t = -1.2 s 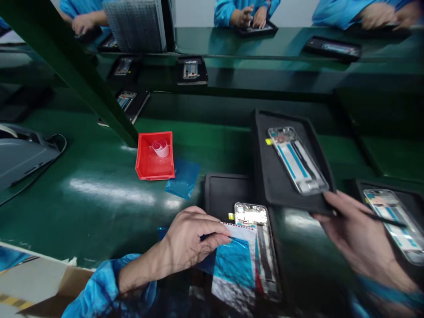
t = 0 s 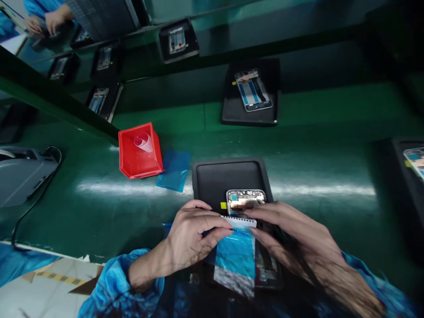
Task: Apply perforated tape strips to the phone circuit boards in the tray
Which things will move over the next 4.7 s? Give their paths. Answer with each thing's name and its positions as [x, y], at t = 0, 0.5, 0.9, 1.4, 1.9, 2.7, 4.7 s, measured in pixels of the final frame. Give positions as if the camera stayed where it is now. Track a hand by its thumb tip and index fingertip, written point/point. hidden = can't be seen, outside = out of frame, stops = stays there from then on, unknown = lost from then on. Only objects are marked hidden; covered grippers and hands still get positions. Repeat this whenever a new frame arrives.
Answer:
white tape sheets with blue film: [236, 255] [237, 248] [234, 242] [248, 233] [244, 237] [240, 239] [235, 241]
long black tweezers: [301, 256] [293, 252] [290, 247] [308, 248] [301, 246] [289, 244] hidden
left hand: [229, 233]/[233, 230] [225, 233]/[230, 228] [223, 228]/[229, 222] [230, 236]/[233, 226] [237, 225]/[248, 212] [231, 224]/[242, 217] [233, 220]/[238, 216]
right hand: [266, 238]/[252, 216] [257, 230]/[247, 215] [260, 232]/[252, 215] [269, 221]/[264, 201] [259, 227]/[254, 209] [260, 229]/[250, 215] unknown

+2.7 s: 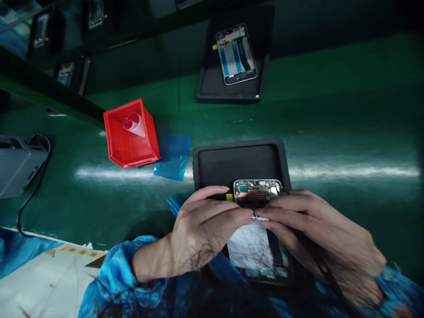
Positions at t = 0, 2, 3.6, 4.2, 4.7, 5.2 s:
white tape sheets with blue film: [249, 244] [242, 245] [241, 249] [240, 256] [242, 257] [241, 252]
long black tweezers: [318, 256] hidden [328, 259] [327, 267] [321, 264] [357, 204]
left hand: [238, 224]/[253, 217] [241, 218]/[246, 214] [241, 219]/[247, 215] [244, 218]/[246, 220] [242, 217]/[244, 217] [242, 217]/[248, 214]

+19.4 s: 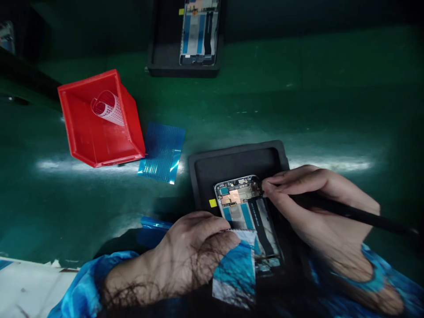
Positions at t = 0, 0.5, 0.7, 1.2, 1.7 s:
long black tweezers: [335, 208] [329, 228] [327, 220] [343, 277] [335, 284]
right hand: [272, 194]/[283, 192] [275, 209]/[286, 208] [270, 203]/[278, 204] [333, 284]/[308, 272] [306, 287]/[308, 288]

